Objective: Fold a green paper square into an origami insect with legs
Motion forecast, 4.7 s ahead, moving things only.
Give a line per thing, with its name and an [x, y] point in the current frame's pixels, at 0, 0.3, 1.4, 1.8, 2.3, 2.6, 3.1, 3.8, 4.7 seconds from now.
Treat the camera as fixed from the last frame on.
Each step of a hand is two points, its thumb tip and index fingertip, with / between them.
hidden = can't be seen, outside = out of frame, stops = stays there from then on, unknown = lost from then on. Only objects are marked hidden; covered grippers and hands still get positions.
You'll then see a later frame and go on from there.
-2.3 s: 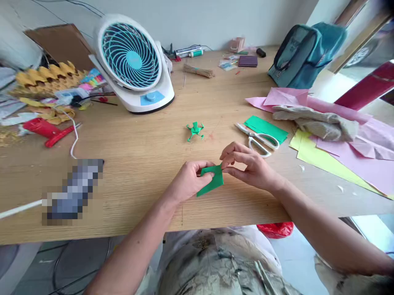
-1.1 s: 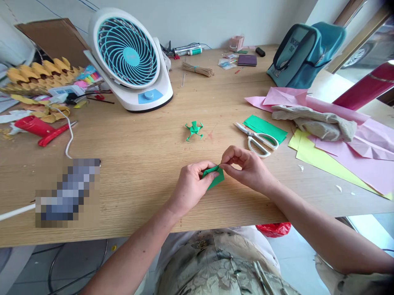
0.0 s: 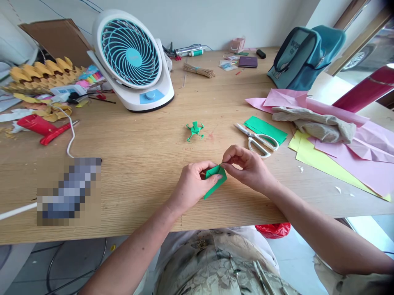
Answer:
folded green origami paper: [215, 179] [215, 176] [213, 169] [213, 169] [212, 171] [211, 173] [214, 172] stops
left hand: [222, 176]/[221, 176] [220, 173]/[221, 176] [216, 168]/[215, 175] [218, 168]/[213, 174] [217, 170]/[212, 177] [218, 169]/[213, 176] [219, 170]/[219, 170] [216, 164]/[219, 162] [215, 163]/[208, 160]

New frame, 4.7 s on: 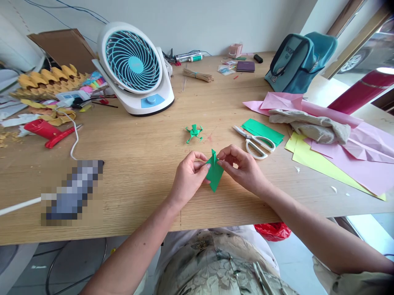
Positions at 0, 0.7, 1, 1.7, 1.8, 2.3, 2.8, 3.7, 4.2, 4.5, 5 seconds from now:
left hand: [213, 165]/[207, 161] [215, 169]/[209, 166] [214, 168]/[209, 163] [212, 166]/[211, 159] [211, 165]/[211, 158] [212, 168]/[217, 156] [213, 167]/[217, 158] [211, 167]/[218, 164] [215, 170]/[218, 167] [216, 171]/[220, 165] [216, 172]/[218, 168]

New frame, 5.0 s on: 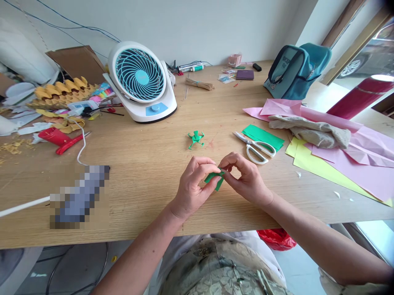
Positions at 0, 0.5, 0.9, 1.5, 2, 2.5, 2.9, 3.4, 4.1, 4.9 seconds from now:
left hand: [218, 177]/[219, 173] [219, 178]/[214, 176] [218, 177]/[213, 176] [217, 177]/[216, 175] [215, 176]/[211, 177] [208, 173]/[209, 174] [214, 177]/[216, 179] [213, 174]/[215, 176] [213, 171]/[216, 169] [216, 169]/[216, 169]

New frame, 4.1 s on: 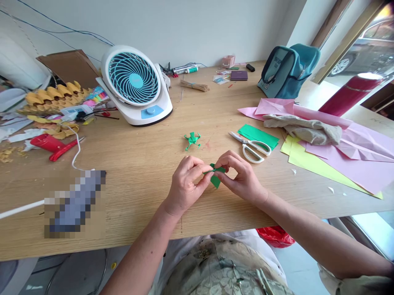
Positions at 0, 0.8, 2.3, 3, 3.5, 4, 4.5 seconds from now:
folded green origami paper: [215, 175] [215, 175] [216, 173] [222, 172] [221, 168] stops
left hand: [209, 172]/[213, 170] [213, 170]/[213, 170] [212, 170]/[211, 171] [217, 169]/[215, 169] [216, 170]/[215, 170] stops
right hand: [216, 173]/[217, 171] [217, 168]/[220, 171] [216, 170]/[216, 167] [223, 164]/[222, 165] [223, 166]/[222, 167] [222, 167]/[220, 168] [219, 169]/[221, 169]

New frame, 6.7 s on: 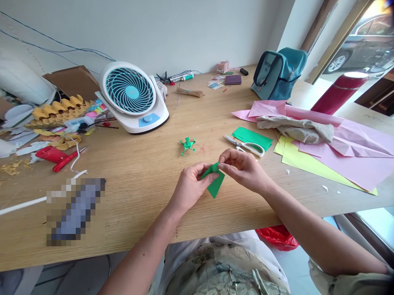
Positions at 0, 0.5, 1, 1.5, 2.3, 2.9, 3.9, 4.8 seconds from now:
folded green origami paper: [215, 179] [215, 179] [216, 183] [216, 189] [216, 191] [215, 190] [213, 187] [212, 185]
left hand: [221, 174]/[220, 171] [220, 175]/[219, 175] [222, 181]/[220, 179] [224, 187]/[221, 183] [224, 189]/[220, 186] [222, 183]/[221, 182] [218, 178]/[220, 178] [220, 181]/[217, 184]
right hand: [217, 167]/[221, 168] [215, 168]/[220, 167] [217, 174]/[220, 172] [219, 178]/[222, 180] [220, 181]/[221, 180] [218, 179]/[223, 176] [215, 176]/[220, 175] [216, 176]/[218, 176]

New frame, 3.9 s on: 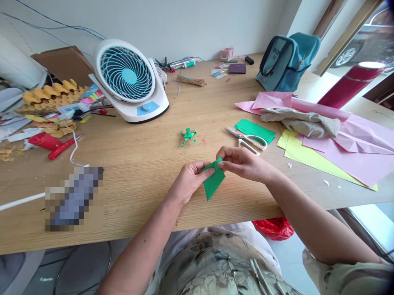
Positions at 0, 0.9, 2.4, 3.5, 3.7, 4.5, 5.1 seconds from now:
folded green origami paper: [214, 179] [213, 177] [209, 165] [207, 163] [207, 163] [209, 167] [209, 171]
left hand: [220, 169]/[221, 170] [221, 173]/[217, 176] [213, 164]/[208, 171] [210, 165]/[208, 170] [210, 164]/[208, 169] [213, 167]/[212, 169] [215, 167]/[207, 175]
right hand: [216, 167]/[221, 167] [217, 167]/[219, 168] [215, 161]/[215, 163] [215, 162]/[217, 165] [215, 163]/[216, 167] [213, 163]/[212, 158] [209, 164]/[214, 165]

